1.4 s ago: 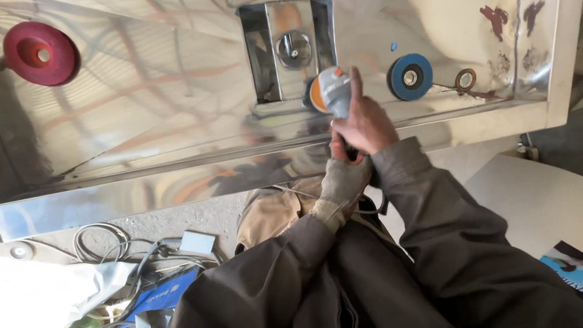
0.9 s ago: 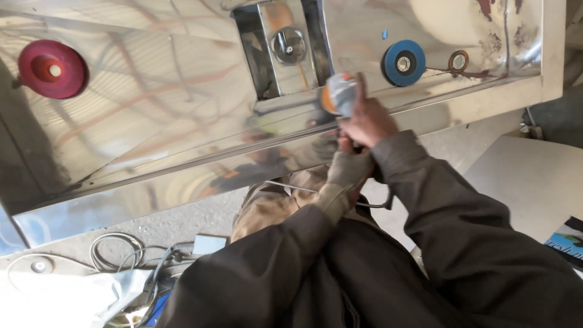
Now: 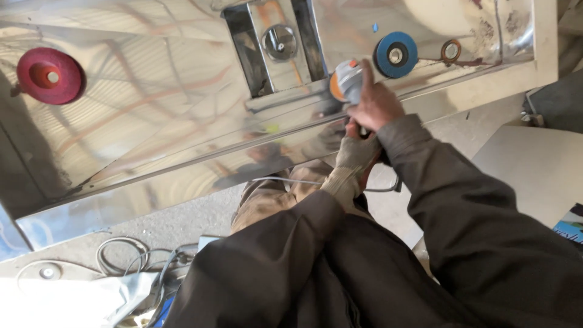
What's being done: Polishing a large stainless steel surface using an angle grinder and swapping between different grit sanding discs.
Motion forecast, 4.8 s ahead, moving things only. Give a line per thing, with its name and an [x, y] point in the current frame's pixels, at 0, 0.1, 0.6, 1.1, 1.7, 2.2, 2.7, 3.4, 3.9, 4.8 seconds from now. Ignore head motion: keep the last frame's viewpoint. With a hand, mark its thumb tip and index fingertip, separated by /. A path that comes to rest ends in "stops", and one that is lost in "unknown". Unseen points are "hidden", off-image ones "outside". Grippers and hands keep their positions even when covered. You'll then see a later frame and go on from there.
grey angle grinder with orange disc: [356, 100] [355, 98] [294, 122] [310, 116] [306, 118] [290, 131] [353, 112] [335, 112] [273, 122] [301, 119]
left hand: [375, 126]/[364, 116] [371, 131]/[360, 116] [316, 140]/[321, 138] [359, 136]/[346, 135] [339, 142]/[328, 140] [341, 164]/[327, 159] [378, 147]/[364, 143] [352, 138]/[341, 131] [364, 141]/[351, 130] [357, 134]/[354, 124]
right hand: [345, 111]/[358, 64] [344, 108]/[360, 62] [292, 135]/[288, 87] [306, 133]/[309, 81] [303, 133]/[301, 81] [286, 145]/[286, 99] [344, 123]/[355, 78] [325, 122]/[337, 76] [276, 135]/[277, 86] [297, 128]/[299, 79]

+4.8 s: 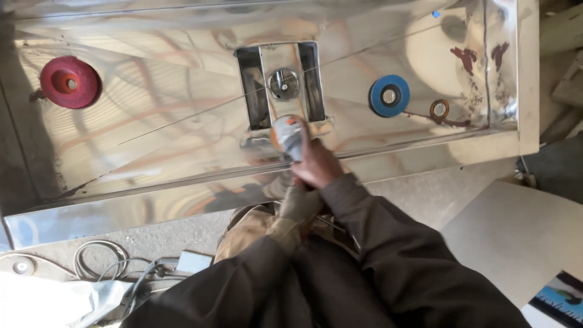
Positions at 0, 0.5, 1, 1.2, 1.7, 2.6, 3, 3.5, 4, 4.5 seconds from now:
grey angle grinder with orange disc: [295, 155] [314, 63] [264, 64] [329, 58] [233, 65] [261, 85] [306, 73] [220, 97] [214, 111] [190, 127]
left hand: [345, 178]/[343, 167] [335, 99]/[314, 74] [299, 95]/[275, 74] [339, 93]/[319, 70] [265, 98]/[252, 83] [279, 128]/[275, 111] [317, 109]/[301, 91] [240, 139]/[243, 129] [231, 128]/[223, 127] [193, 162]/[177, 146]
right hand: [291, 162]/[299, 118] [306, 74]/[324, 21] [265, 75]/[270, 20] [318, 68]/[342, 19] [234, 78]/[240, 24] [262, 94]/[266, 42] [300, 82]/[320, 38] [188, 89]/[237, 53] [197, 193]/[229, 128] [206, 219]/[217, 160]

